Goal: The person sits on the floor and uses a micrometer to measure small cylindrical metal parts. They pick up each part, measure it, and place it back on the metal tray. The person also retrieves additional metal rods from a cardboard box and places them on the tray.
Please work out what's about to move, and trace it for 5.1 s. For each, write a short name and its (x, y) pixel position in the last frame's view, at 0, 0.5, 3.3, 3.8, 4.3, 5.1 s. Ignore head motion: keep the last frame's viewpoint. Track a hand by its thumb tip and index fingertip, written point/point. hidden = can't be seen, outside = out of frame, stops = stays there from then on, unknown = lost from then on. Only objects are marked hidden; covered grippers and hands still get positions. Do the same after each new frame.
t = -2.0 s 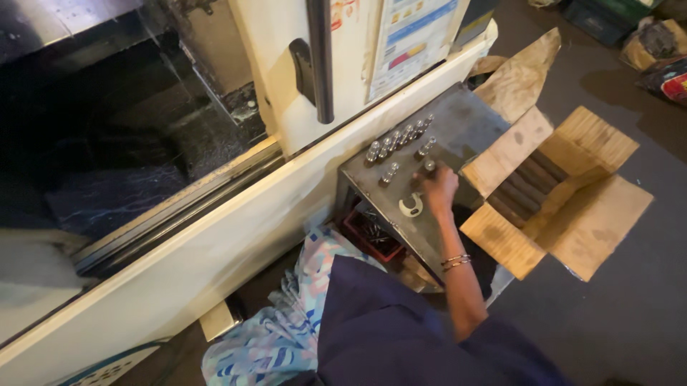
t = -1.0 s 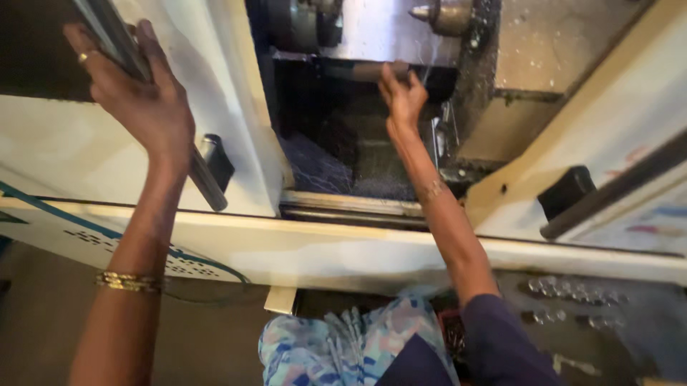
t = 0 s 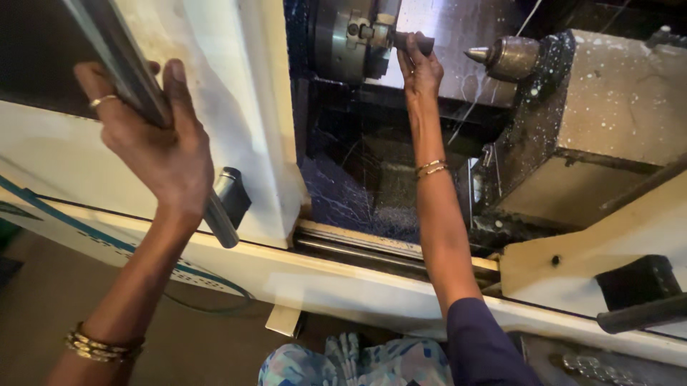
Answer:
sliding machine door with window and black handle: (145, 145) (145, 145) (145, 145) (145, 145) (230, 160) (388, 155)
sliding machine door with red symbol and black handle: (612, 263) (612, 263) (612, 263) (612, 263) (612, 263) outside
left hand: (170, 67)/(143, 82) (164, 57)/(142, 76) (162, 48)/(144, 59) (160, 47)/(153, 65) (182, 57)/(196, 87) (457, 150)/(435, 158)

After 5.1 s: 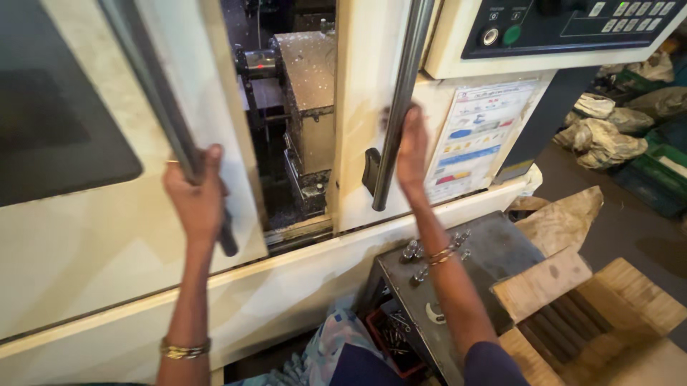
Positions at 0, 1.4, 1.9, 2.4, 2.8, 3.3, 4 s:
micrometer: (436, 313) (436, 313) (436, 313) (436, 313) (436, 313) (436, 313) (450, 310)
sliding machine door with window and black handle: (123, 166) (201, 162) (229, 189) (291, 199) stops
sliding machine door with red symbol and black handle: (381, 118) (392, 138) (393, 172) (406, 178) stops
left hand: (217, 146)/(210, 160) (353, 152)/(348, 150) (356, 158)/(338, 148) (329, 163)/(311, 152) (307, 177)/(281, 160) (335, 236)/(297, 226) (423, 285)/(411, 270)
right hand: (421, 111)/(401, 104) (430, 135)/(393, 145) (409, 156)/(410, 141) (410, 333)/(425, 320) (473, 372)/(500, 364) (469, 375)/(475, 366) (435, 303)/(450, 318)

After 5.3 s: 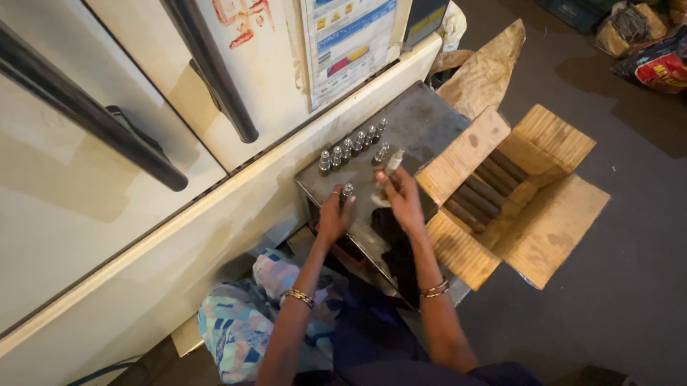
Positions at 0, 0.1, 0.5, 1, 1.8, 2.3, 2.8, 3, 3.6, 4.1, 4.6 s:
micrometer: (389, 175) (397, 173) (414, 211) (413, 228) (412, 231) (413, 235) (412, 238) (413, 238) (409, 240) stops
small shiny machined metal part: (346, 195) (346, 195) (382, 230) (391, 245) (399, 254) (399, 257) (397, 260) (397, 261) (394, 261) stops
left hand: (356, 195)/(349, 184) (358, 198)/(350, 189) (382, 231)/(384, 217) (393, 248)/(394, 234) (396, 258)/(400, 238) (396, 265)/(402, 242) (395, 264)/(399, 243) (396, 265)/(401, 243) (392, 265)/(395, 243) (391, 263)/(393, 242) (390, 262)/(391, 238)
right hand: (379, 173)/(375, 167) (393, 171)/(385, 163) (430, 186)/(407, 173) (423, 199)/(400, 189) (417, 209)/(406, 200) (421, 210)/(400, 200) (438, 206)/(401, 200) (428, 209)/(400, 203) (416, 213)/(400, 210) stops

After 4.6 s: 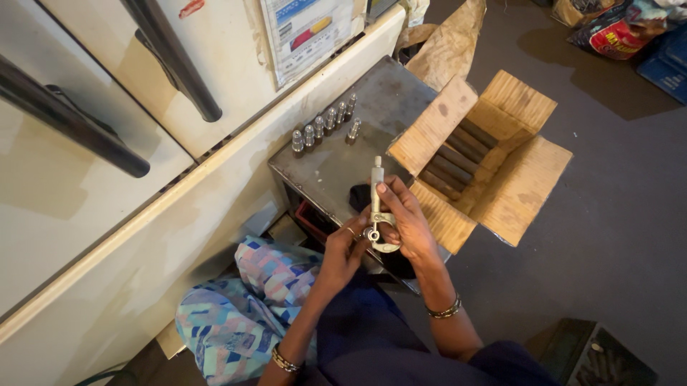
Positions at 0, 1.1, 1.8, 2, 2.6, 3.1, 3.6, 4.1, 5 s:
micrometer: (378, 208) (376, 206) (376, 204) (375, 204) (367, 201) (356, 198) (355, 193) (336, 186) (336, 187)
small shiny machined metal part: (370, 235) (369, 232) (368, 232) (367, 231) (360, 227) (353, 225) (343, 220) (321, 217) (343, 194)
left hand: (369, 239)/(368, 216) (367, 237)/(368, 216) (366, 237)/(369, 215) (366, 237)/(369, 216) (361, 233)/(363, 216) (354, 231)/(353, 215) (345, 226)/(342, 213) (332, 219)/(324, 209) (347, 212)/(314, 184)
right hand: (384, 186)/(373, 187) (408, 174)/(367, 178) (404, 173)/(366, 178) (390, 178)/(366, 178) (367, 183)/(361, 180) (355, 181)/(346, 179) (358, 172)/(344, 172) (325, 181)/(336, 175) (346, 200)/(351, 189)

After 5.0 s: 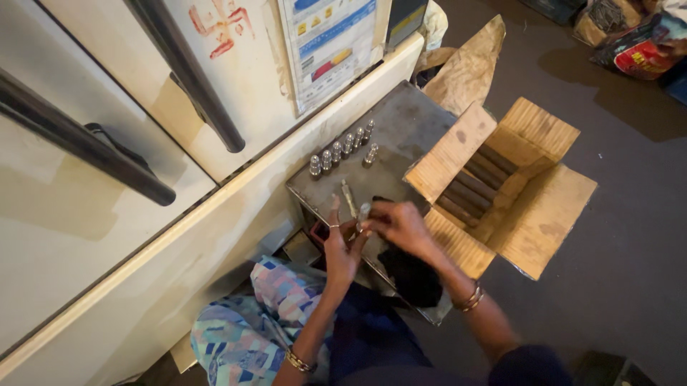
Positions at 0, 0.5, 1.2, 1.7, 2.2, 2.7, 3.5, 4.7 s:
micrometer: (352, 206) (352, 206) (352, 206) (352, 206) (354, 204) (347, 199) (356, 231) (359, 237)
small shiny machined metal part: (362, 218) (384, 116) (375, 115) stops
small shiny machined metal part: (369, 155) (369, 155) (369, 155) (349, 205) (318, 252) (324, 259) (341, 259) (354, 264)
left hand: (364, 233)/(333, 205) (354, 237)/(335, 216) (353, 236)/(341, 221) (346, 239)/(323, 220) (335, 248)/(326, 241) (339, 251)/(333, 243) (350, 257)/(348, 243) (359, 262)/(367, 246)
right hand: (364, 222)/(369, 211) (374, 112)/(386, 106) (374, 153)/(371, 137) (345, 207)/(363, 200) (351, 203)/(362, 201) (342, 200)/(353, 194) (364, 203)/(344, 190) (367, 209)/(345, 203)

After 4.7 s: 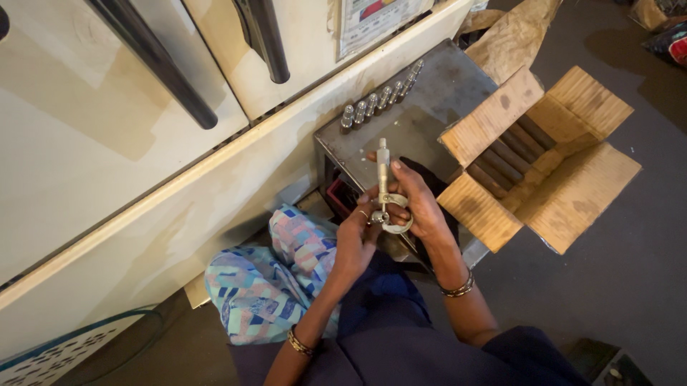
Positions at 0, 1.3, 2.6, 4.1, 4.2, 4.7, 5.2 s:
micrometer: (385, 191) (382, 193) (396, 204) (390, 200) stops
left hand: (377, 220)/(388, 205) (378, 225)/(380, 206) (381, 234)/(392, 214) (380, 231)/(388, 209) stops
right hand: (395, 165)/(372, 158) (386, 169)/(369, 160) (451, 179)/(393, 161) (392, 178)/(382, 174) (393, 177)/(379, 172) (392, 174)/(381, 171) (388, 178)/(385, 176)

